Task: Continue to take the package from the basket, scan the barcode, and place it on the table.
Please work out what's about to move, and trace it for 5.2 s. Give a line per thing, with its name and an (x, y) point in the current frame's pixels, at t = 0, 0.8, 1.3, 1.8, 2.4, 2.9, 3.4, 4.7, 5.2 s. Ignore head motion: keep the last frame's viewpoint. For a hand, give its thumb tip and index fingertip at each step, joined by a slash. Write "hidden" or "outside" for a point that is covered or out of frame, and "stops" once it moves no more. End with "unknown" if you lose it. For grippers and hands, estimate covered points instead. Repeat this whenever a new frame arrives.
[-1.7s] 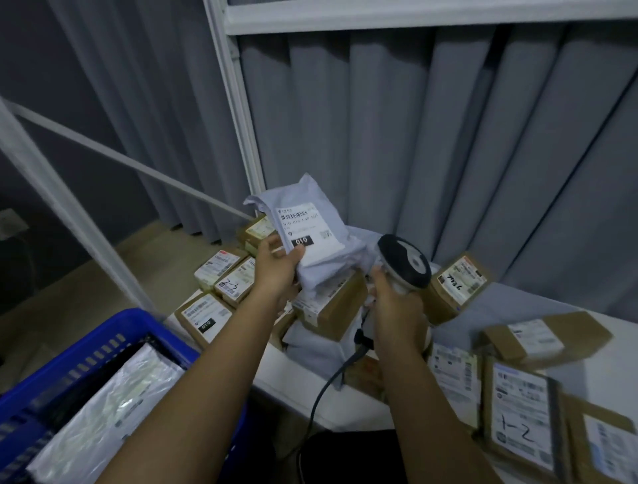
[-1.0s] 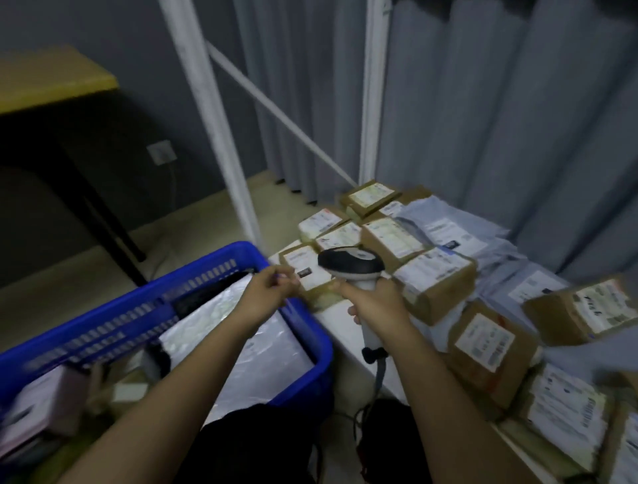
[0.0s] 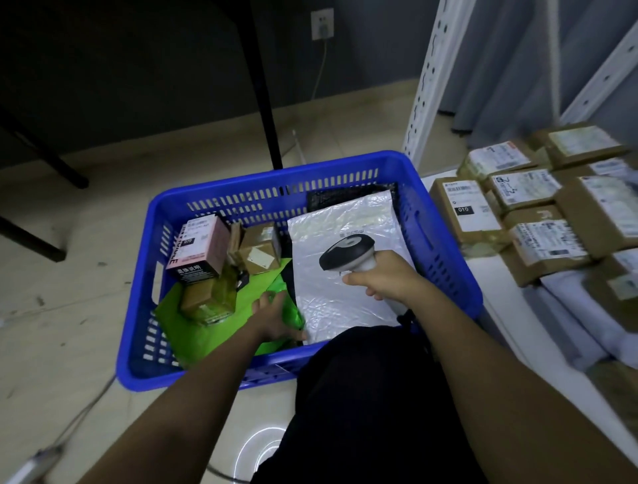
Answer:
handheld barcode scanner: (352, 258) (421, 226) (592, 253) (595, 269) (604, 266) (633, 253) outside hidden hidden
green poly mailer: (271, 317) (298, 248) (489, 245) (488, 273) (479, 268) (491, 214) (500, 211) hidden hidden
left hand: (306, 337)/(283, 292) (298, 205)/(313, 199) (506, 308)/(522, 302) (450, 264)/(433, 244) (435, 242)/(420, 241) (430, 184)/(426, 175) (435, 179)/(435, 170) unknown
right hand: (344, 277)/(349, 272) (398, 236)/(403, 236) (544, 267)/(566, 262) (562, 299)/(579, 283) (575, 297)/(582, 278) (585, 259)/(598, 266) (592, 251)/(603, 258) unknown

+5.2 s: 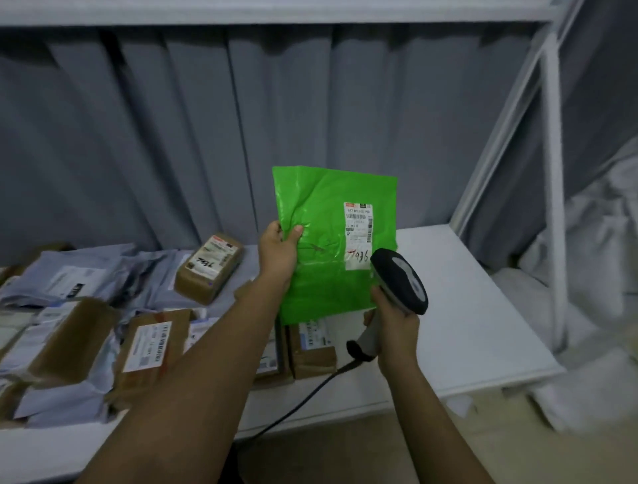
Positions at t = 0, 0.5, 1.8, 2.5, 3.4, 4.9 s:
handheld barcode scanner: (396, 290) (376, 302) outside outside outside outside
green poly mailer: (334, 242) (452, 313) stops
left hand: (299, 227)/(296, 224) (301, 261)/(302, 254) outside outside unknown
right hand: (371, 291)/(373, 298) (356, 305)/(359, 302) outside outside outside outside

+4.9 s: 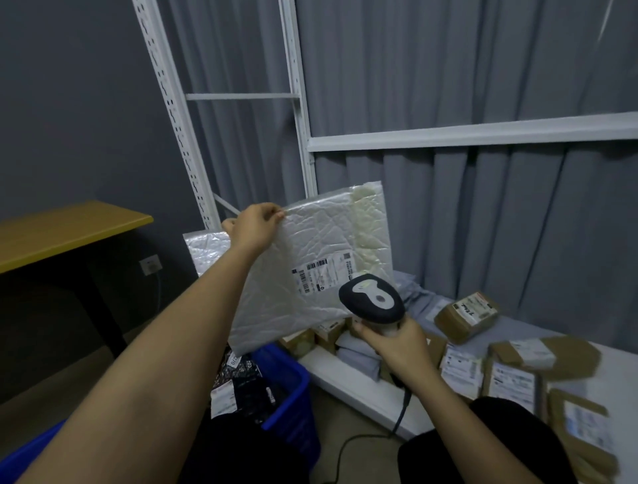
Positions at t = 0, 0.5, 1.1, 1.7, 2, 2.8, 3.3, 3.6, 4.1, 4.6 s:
handheld barcode scanner: (375, 307) (391, 310) (465, 270) outside outside outside (622, 391) (622, 393) (597, 380) (553, 335)
white bubble mailer: (304, 264) (296, 269) (386, 248) outside outside outside outside outside outside outside
left hand: (281, 205)/(282, 209) (277, 207)/(279, 212) (356, 202)/(358, 203) (588, 248)/(596, 246) outside outside (636, 442)/outside (635, 443)/outside (612, 426)/(616, 401) (562, 373)/(569, 348)
right hand: (357, 327)/(368, 317) (377, 324)/(391, 325) (446, 278)/(459, 268) outside outside outside outside outside outside (592, 393)/(596, 361)

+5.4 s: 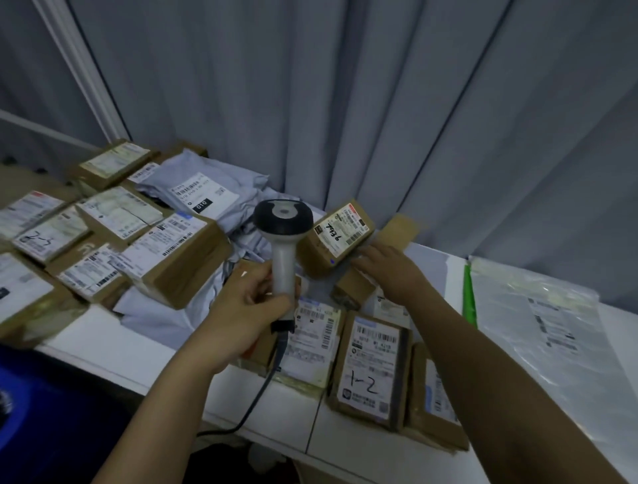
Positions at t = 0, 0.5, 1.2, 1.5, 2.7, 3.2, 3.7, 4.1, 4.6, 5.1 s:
handheld barcode scanner: (283, 245) (239, 236) (240, 239) (232, 224) hidden outside outside outside outside outside
long narrow cardboard box: (377, 259) (359, 248) (353, 252) (326, 241) hidden hidden hidden hidden hidden hidden
small cardboard box marked 7936: (336, 237) (330, 231) (302, 219) stops
left hand: (292, 302)/(302, 274) (257, 285)/(261, 263) (259, 284)/(258, 261) (248, 278)/(254, 252) unknown
right hand: (380, 282)/(352, 257) (301, 253)/(319, 212) (329, 261)/(367, 234) (327, 230)/(341, 219) unknown

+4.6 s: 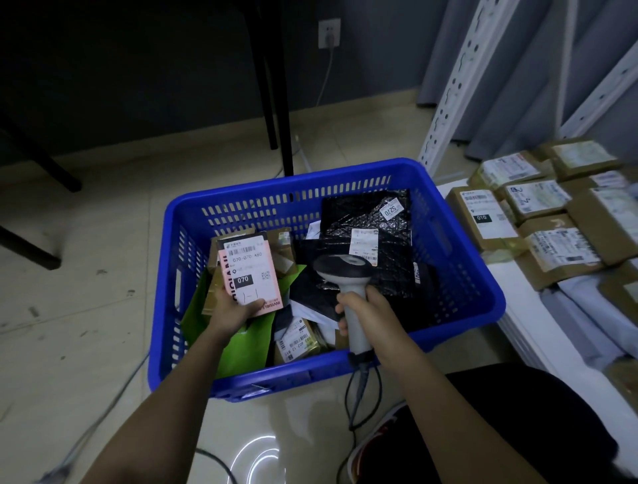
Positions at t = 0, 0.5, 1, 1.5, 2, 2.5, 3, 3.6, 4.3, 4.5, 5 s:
handheld barcode scanner: (349, 284) (356, 288) (366, 285) outside outside outside outside (508, 255) (484, 242) (490, 245) (502, 247)
pink and black box: (250, 275) (265, 264) (264, 261) (434, 209) outside outside outside stops
black bubble mailer: (365, 244) (365, 244) (365, 244) (365, 244) (365, 244) (365, 244) (365, 244) (365, 244) (361, 259) stops
left hand: (258, 308)/(244, 287) (275, 299)/(240, 272) (276, 296)/(241, 268) (444, 264)/(395, 213) outside outside outside (366, 297)/(359, 293) (349, 280)/(317, 275) (348, 286)/(316, 281) (345, 285)/(322, 274)
right hand: (337, 296)/(338, 297) (329, 302)/(342, 317) (338, 297)/(342, 305) (609, 236)/(599, 259) outside outside outside (485, 268)/(494, 273) (464, 251)/(474, 259) (470, 252)/(480, 261) (481, 254)/(491, 263)

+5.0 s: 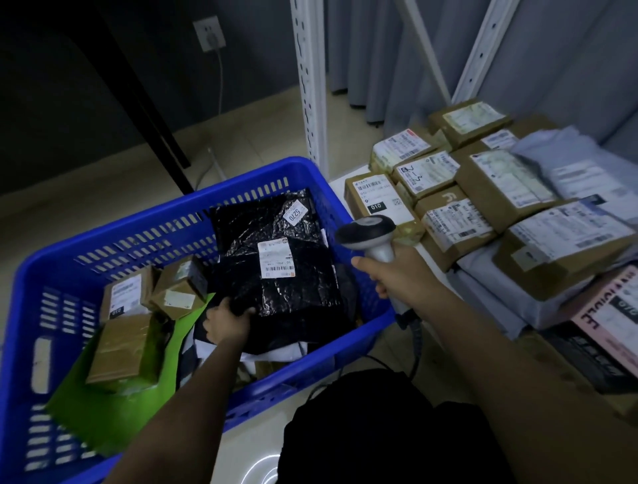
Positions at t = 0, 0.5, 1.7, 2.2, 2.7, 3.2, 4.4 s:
handheld barcode scanner: (373, 244) (383, 250) outside (586, 242) (627, 263) outside hidden
black bubble mailer: (276, 267) (239, 235) (554, 312) (465, 257) (472, 255) hidden hidden
left hand: (252, 308)/(228, 301) (184, 260)/(184, 217) (482, 144)/(459, 86) (426, 114)/(431, 90) (421, 109)/(429, 75) outside outside
right hand: (353, 256)/(365, 263) (362, 271)/(382, 280) (630, 195)/outside (535, 272)/(552, 263) (568, 291)/(594, 306) outside outside

